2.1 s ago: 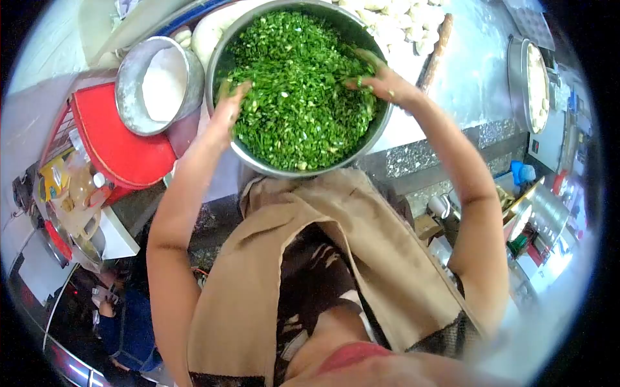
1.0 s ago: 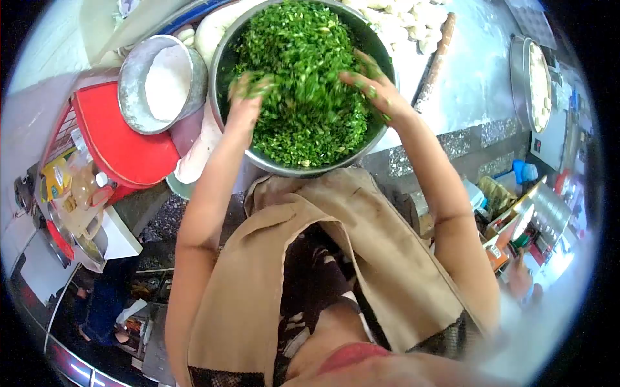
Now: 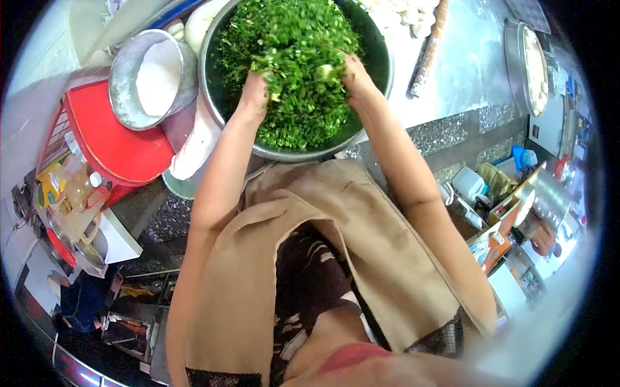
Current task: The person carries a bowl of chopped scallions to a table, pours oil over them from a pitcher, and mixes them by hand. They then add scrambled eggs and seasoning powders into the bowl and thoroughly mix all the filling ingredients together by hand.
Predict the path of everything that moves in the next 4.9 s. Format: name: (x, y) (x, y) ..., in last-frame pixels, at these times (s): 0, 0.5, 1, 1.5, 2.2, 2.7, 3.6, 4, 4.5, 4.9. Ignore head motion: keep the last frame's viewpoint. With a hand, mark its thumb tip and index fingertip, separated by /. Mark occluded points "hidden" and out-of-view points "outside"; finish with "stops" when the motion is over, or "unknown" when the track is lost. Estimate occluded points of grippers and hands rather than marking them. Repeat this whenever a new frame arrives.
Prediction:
chopped green scallions: (298, 70) (295, 67) (291, 60) (304, 66) (293, 55) (286, 47) (290, 64) (294, 79) (296, 71) (297, 65)
left hand: (273, 59)/(284, 57) (263, 67)/(279, 67) (255, 75)/(280, 75) (301, 95)/(299, 73) (272, 52)/(267, 36) (278, 63)/(275, 34) (269, 8)/(271, 10) (295, 113)/(290, 66) (288, 106)/(293, 80) (241, 25)/(232, 33)
right hand: (328, 49)/(324, 51) (326, 50)/(304, 61) (313, 76)/(287, 79) (331, 90)/(342, 55) (312, 31)/(322, 18) (309, 45)/(295, 18) outside/(285, 9) (319, 108)/(313, 51) (330, 96)/(313, 60) (279, 3)/outside

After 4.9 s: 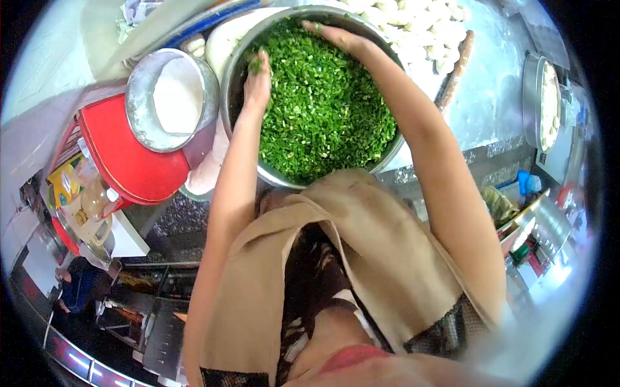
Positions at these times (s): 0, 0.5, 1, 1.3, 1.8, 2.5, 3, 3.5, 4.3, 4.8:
chopped green scallions: (320, 103) (320, 129) (320, 114) (321, 119) (320, 100) (320, 100) (318, 109) (321, 108) (317, 110) (317, 105)
left hand: (267, 58)/(256, 60) (311, 143)/(301, 107) (289, 129)/(291, 120) (296, 152)/(291, 109) (278, 71)/(286, 73) (282, 84)/(293, 86) (265, 113)/(268, 109) (294, 103)/(302, 92) (292, 131)/(298, 122) (294, 114)/(312, 111)
right hand: (307, 34)/(303, 25) (327, 140)/(318, 93) (343, 122)/(324, 98) (350, 137)/(357, 102) (335, 58)/(329, 59) (352, 67)/(338, 68) (383, 114)/(370, 105) (349, 91)/(338, 76) (344, 114)/(346, 95) (358, 105)/(332, 103)

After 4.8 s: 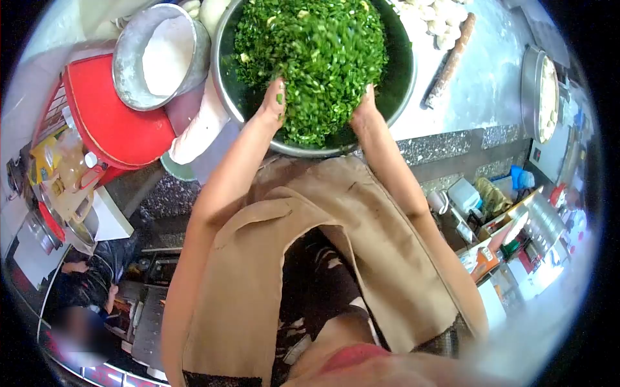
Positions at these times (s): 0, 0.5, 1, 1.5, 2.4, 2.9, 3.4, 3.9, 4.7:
chopped green scallions: (315, 60) (310, 63) (316, 55) (317, 49) (315, 68) (314, 76) (318, 67) (324, 79) (319, 74)
left hand: (289, 69)/(309, 68) (260, 84)/(277, 81) (303, 87)/(296, 57) (266, 29)/(259, 15) (287, 27)/(287, 5) (294, 102)/(328, 78) (280, 51)/(257, 27) (286, 61)/(311, 48) (287, 37)/(300, 38)
right hand: (359, 61)/(331, 59) (350, 97)/(325, 96) (338, 73)/(338, 52) (352, 3)/(357, 1) (306, 15)/(311, 12) (347, 90)/(325, 62) (356, 24)/(366, 4) (341, 41)/(331, 40) (353, 37)/(342, 25)

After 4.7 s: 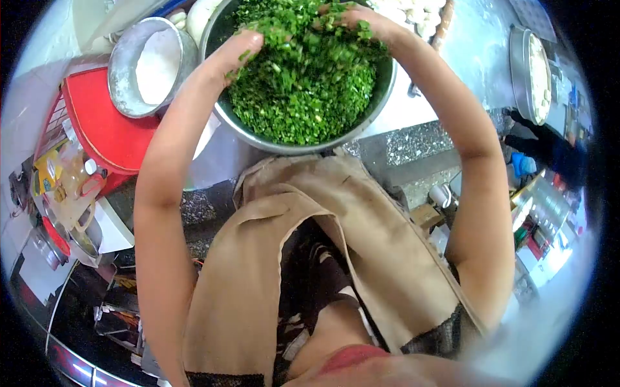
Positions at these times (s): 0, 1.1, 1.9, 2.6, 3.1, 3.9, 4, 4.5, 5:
chopped green scallions: (300, 70) (301, 61) (303, 68) (296, 63) (296, 57) stops
left hand: (264, 36)/(277, 37) (266, 53)/(288, 58) (268, 64)/(288, 67) (261, 84)/(274, 84) (297, 84)/(294, 60) (298, 55)/(323, 54) (324, 76)/(333, 57) (299, 76)/(306, 62) (300, 106)/(313, 80)
right hand: (328, 31)/(318, 21) (326, 35)/(308, 38) (331, 42)/(313, 44) (333, 72)/(310, 70) (367, 45)/(347, 37) (308, 69)/(303, 50) (305, 71)/(305, 55) (323, 116)/(308, 103) (302, 106)/(273, 92)

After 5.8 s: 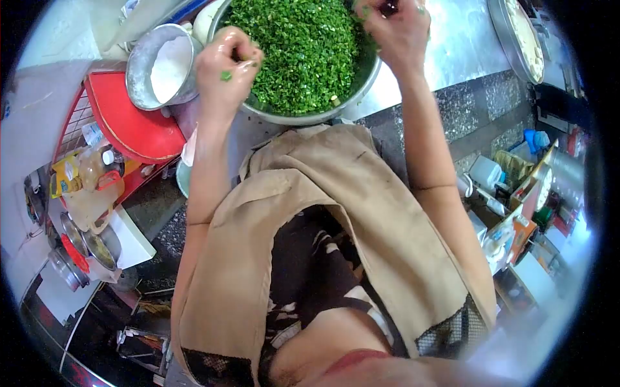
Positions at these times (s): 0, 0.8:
left hand: (259, 59)/(257, 54) (225, 22)/(207, 9)

